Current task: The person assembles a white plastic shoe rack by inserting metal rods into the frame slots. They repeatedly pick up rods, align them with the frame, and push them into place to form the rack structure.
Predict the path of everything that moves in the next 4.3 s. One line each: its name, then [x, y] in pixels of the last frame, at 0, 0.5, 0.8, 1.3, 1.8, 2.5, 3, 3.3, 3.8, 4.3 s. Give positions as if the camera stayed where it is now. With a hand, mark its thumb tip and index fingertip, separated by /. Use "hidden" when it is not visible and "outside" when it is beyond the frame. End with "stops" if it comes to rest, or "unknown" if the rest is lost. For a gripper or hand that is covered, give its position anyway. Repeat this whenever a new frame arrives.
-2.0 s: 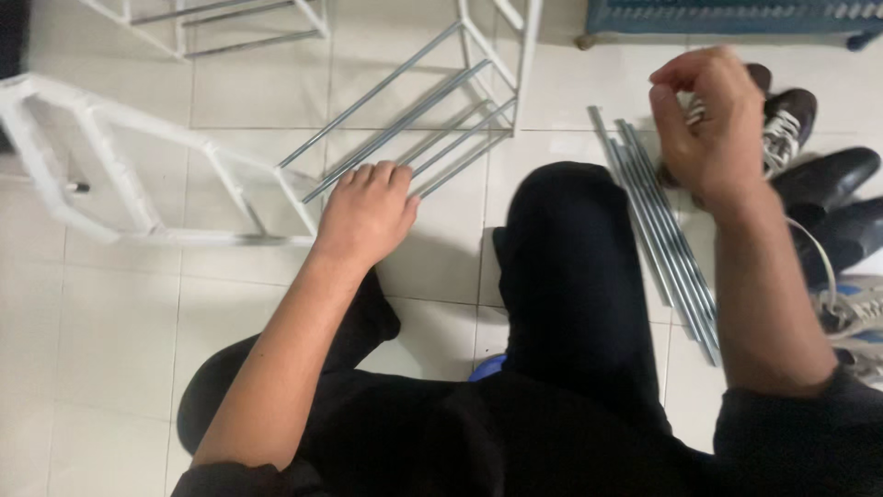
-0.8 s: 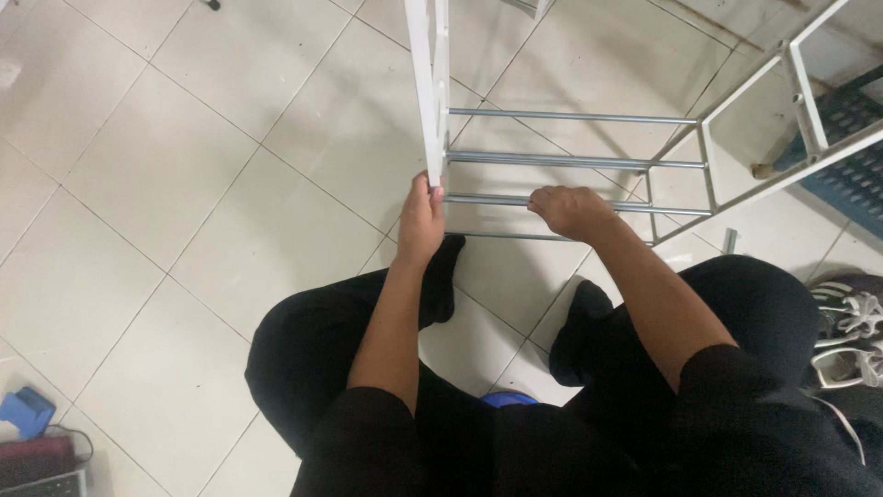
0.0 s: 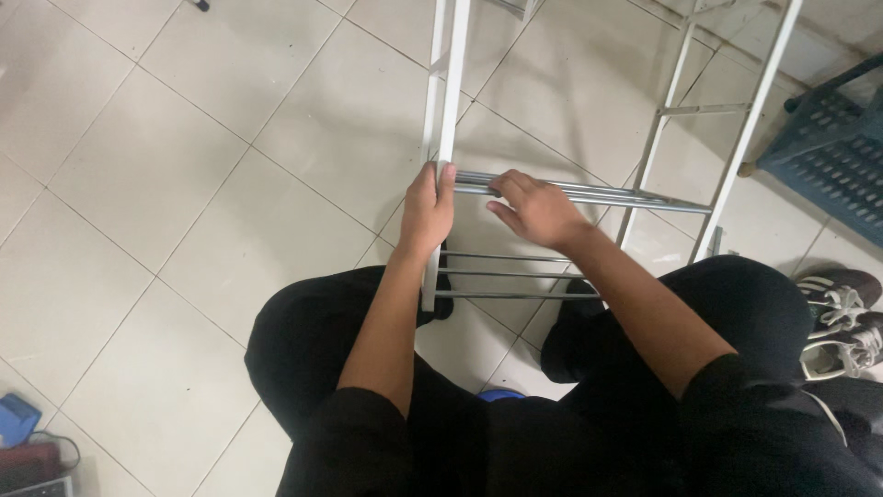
white plastic shoe rack with metal rods: [559, 186] [579, 181] [585, 188] [579, 191] [580, 193] [578, 191] [592, 195] [591, 194] [592, 200] [594, 204]
silver metal rod: [579, 199] [592, 223] [597, 232] [596, 225] [600, 236] [594, 230] [607, 240] [604, 241] [602, 246] [604, 250]
silver metal rod: [577, 189] [579, 178] [589, 189] [581, 191] [587, 196] [581, 194] [596, 198] [593, 196] [593, 202] [595, 209]
left hand: [451, 165]/[448, 173] [471, 174]/[465, 175] [471, 175]/[457, 160] [465, 163]/[459, 181] [478, 173]/[468, 186] [471, 166]/[468, 185] [473, 173]/[468, 196] [464, 170]/[463, 188] [466, 170]/[462, 194] [457, 172]/[464, 199]
right hand: [489, 207]/[493, 188] [485, 203]/[494, 205] [480, 197]/[487, 207] [465, 211]/[476, 202] [475, 196]/[490, 217] [470, 208]/[476, 212] [469, 211]/[468, 224] [471, 215]/[471, 210] [468, 218]/[473, 206] [462, 215]/[473, 213]

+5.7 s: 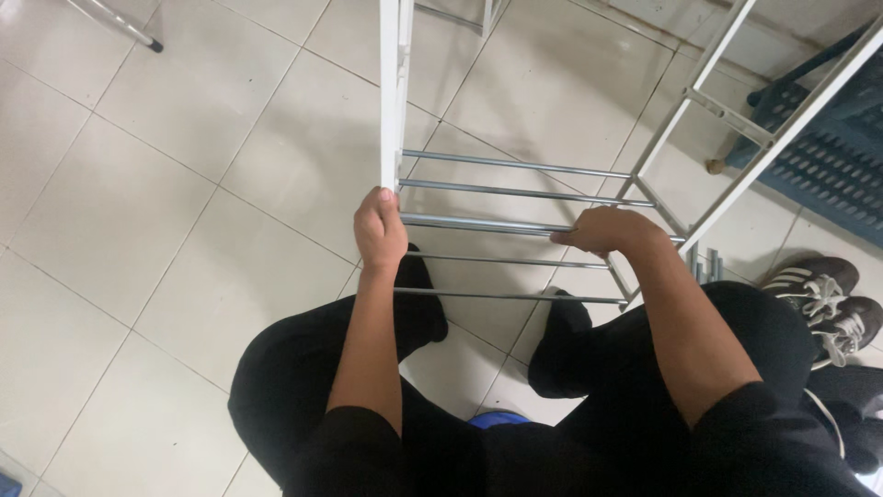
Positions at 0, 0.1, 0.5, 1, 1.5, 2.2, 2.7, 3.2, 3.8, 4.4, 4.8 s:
white plastic shoe rack with metal rods: [524, 193] [524, 191] [520, 204] [521, 199] [501, 181] [490, 172] [491, 172] [496, 170] [481, 181] stops
silver metal rod: [538, 228] [537, 225] [519, 250] [507, 253] [486, 233] [465, 225] [468, 215] [463, 214] [459, 237] [466, 239] [467, 240]
silver metal rod: [527, 193] [523, 191] [519, 202] [521, 200] [499, 180] [482, 171] [486, 170] [491, 168] [475, 179] stops
left hand: [383, 190]/[395, 207] [380, 194]/[393, 207] [383, 214]/[377, 200] [424, 255]/[379, 232] [521, 246]/[525, 227] [560, 247]/[544, 237] [564, 233]/[572, 223] [580, 229]/[577, 232] [571, 261]/[577, 245] [589, 252]/[577, 241] [565, 265]/[588, 236]
right hand: [553, 242]/[596, 257] [555, 232]/[575, 236] [527, 252]/[546, 267] [523, 258]/[535, 253] [552, 239]/[543, 222] [605, 230]/[627, 223] [614, 211]/[621, 212] [612, 218]/[636, 226] [599, 232]/[607, 235] [604, 230]/[608, 237] [608, 225]/[610, 232]

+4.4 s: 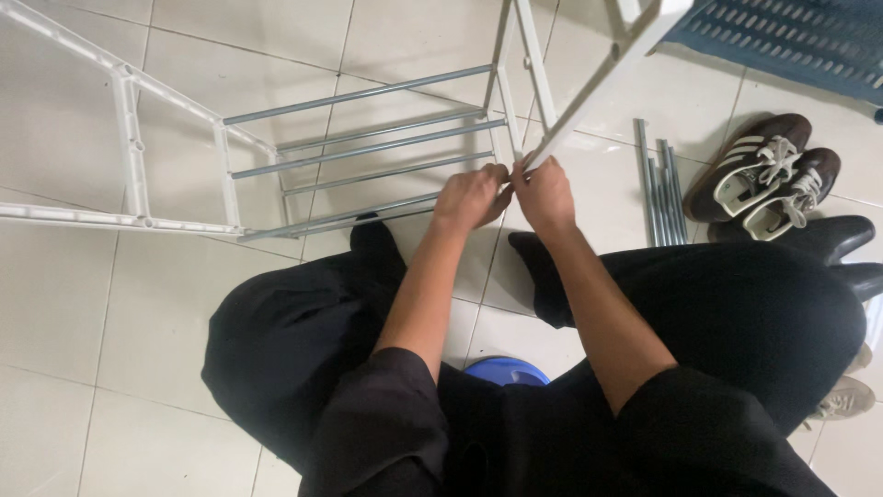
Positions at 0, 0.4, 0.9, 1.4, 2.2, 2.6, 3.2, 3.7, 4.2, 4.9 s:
silver metal rod: [379, 208] [382, 208] [374, 223] [381, 216] [373, 237] [387, 234] [464, 176] [712, 130] [774, 283] [723, 322]
silver metal rod: [368, 149] [372, 146] [360, 158] [367, 154] [371, 153] [388, 144] stops
left hand: [510, 191]/[498, 181] [492, 209]/[505, 174] [498, 182]/[491, 191] [507, 186]/[497, 176] [487, 174]/[477, 182] [488, 180]/[476, 173] [478, 181]/[463, 174] [592, 152]/[569, 151] [769, 275]/[764, 256] [665, 312]/[697, 290]
right hand: [516, 164]/[524, 170] [519, 157]/[525, 164] [509, 165]/[519, 168] [516, 159]/[526, 161] [519, 159]/[529, 162] [523, 142]/[533, 125] [561, 150]/[582, 141] [862, 137]/[882, 150] [861, 356]/[874, 359] [755, 380]/[759, 379]

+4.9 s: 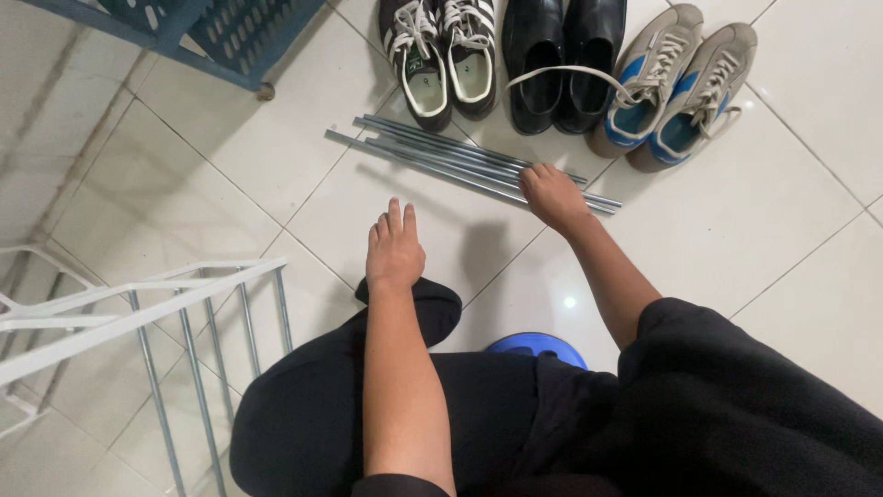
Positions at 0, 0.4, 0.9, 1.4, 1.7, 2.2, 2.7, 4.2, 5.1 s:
white plastic shoe rack with metal rods: [193, 393] [193, 393] [193, 393] [193, 393] [193, 393] [150, 375] [168, 348] [111, 368] [136, 363]
silver metal rod: [472, 171] [466, 163] [459, 162] [432, 167] [432, 167] hidden hidden hidden hidden
silver metal rod: [203, 407] [203, 407] [203, 407] [203, 407] [203, 407] [144, 377] [167, 350] [94, 380] [118, 384]
left hand: [413, 245]/[407, 205] [420, 240]/[412, 202] [413, 233]/[395, 193] [341, 216]/[291, 184] [160, 451]/[122, 452] [186, 496]/outside [205, 495]/outside outside outside
right hand: [520, 186]/[524, 179] [513, 179]/[514, 168] [501, 169]/[496, 159] [367, 173]/[362, 162] [203, 200]/[203, 199] [42, 456]/[20, 435] [167, 396]/[137, 391] outside outside

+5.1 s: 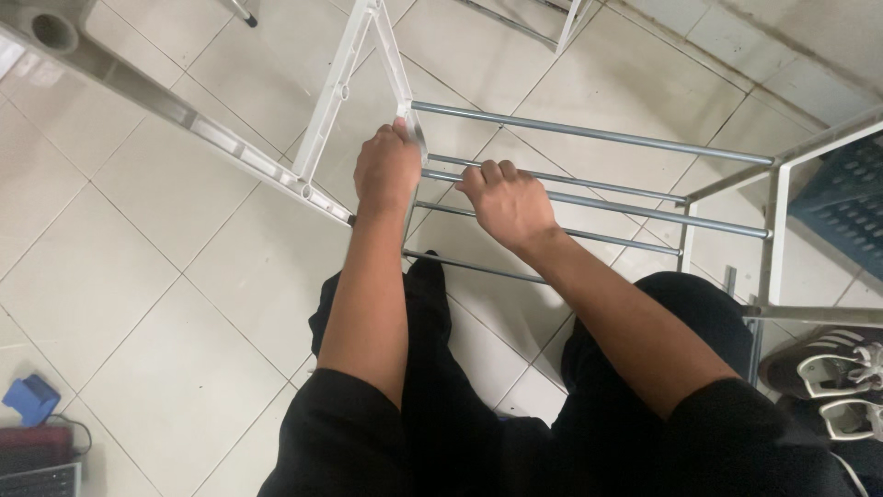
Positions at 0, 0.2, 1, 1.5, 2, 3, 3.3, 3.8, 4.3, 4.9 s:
white plastic shoe rack with metal rods: [586, 200] [588, 202] [608, 190] [651, 177] [618, 220] [619, 233] [618, 229] [571, 231] [565, 238] [562, 242]
silver metal rod: [593, 203] [602, 204] [619, 195] [673, 175] [624, 227] [638, 234] [629, 229] [574, 233] [576, 243] [569, 249]
left hand: [397, 119]/[400, 142] [392, 107]/[396, 131] [426, 86]/[425, 112] [432, 135]/[428, 156] [440, 141]/[434, 159] [445, 121]/[460, 160] [458, 130]/[447, 146] [462, 159]/[432, 164] [472, 215]/[458, 199] [467, 226]/[464, 216]
right hand: [458, 185]/[480, 182] [453, 181]/[483, 181] [488, 161]/[504, 151] [484, 191]/[524, 186] [488, 200]/[512, 208] [499, 184]/[508, 187] [492, 181]/[501, 180] [476, 198]/[486, 192] [477, 215]/[485, 212] [602, 255]/[626, 232]

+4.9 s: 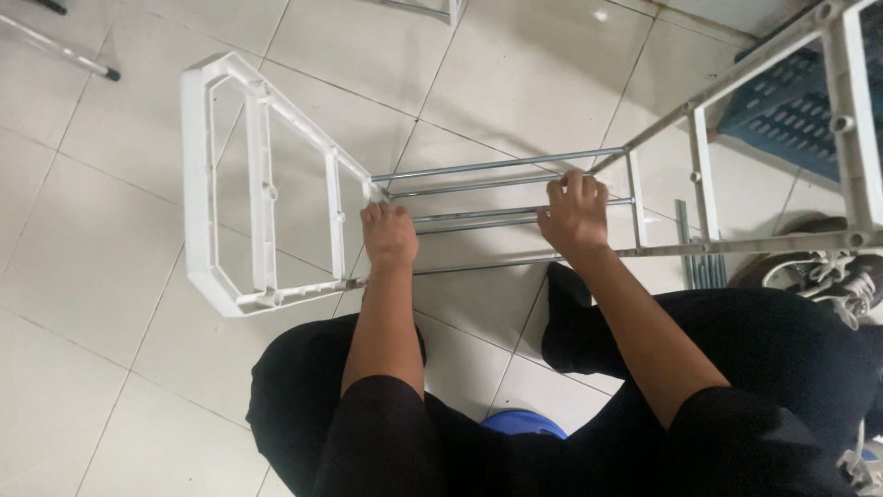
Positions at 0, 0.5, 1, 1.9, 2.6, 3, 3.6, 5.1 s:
white plastic shoe rack with metal rods: [504, 207] [487, 211] [486, 209] [471, 213] [471, 216] [473, 216] [476, 218] [467, 218]
silver metal rod: [513, 211] [486, 212] [483, 211] [474, 213] [470, 220] [476, 223] [479, 223] [461, 226]
left hand: [402, 222]/[396, 211] [506, 216]/[504, 209] [551, 205]/[530, 205] [549, 210]/[520, 214] [533, 208]/[531, 209] [542, 218]/[541, 215] [544, 224]/[555, 196] [570, 212]/[565, 212]
right hand: [543, 215]/[559, 186] [604, 208]/[634, 181] [606, 205]/[630, 172] [603, 201]/[614, 184] [594, 208]/[611, 182] [592, 212]/[611, 183] [598, 205]/[611, 185] [589, 212]/[606, 185]

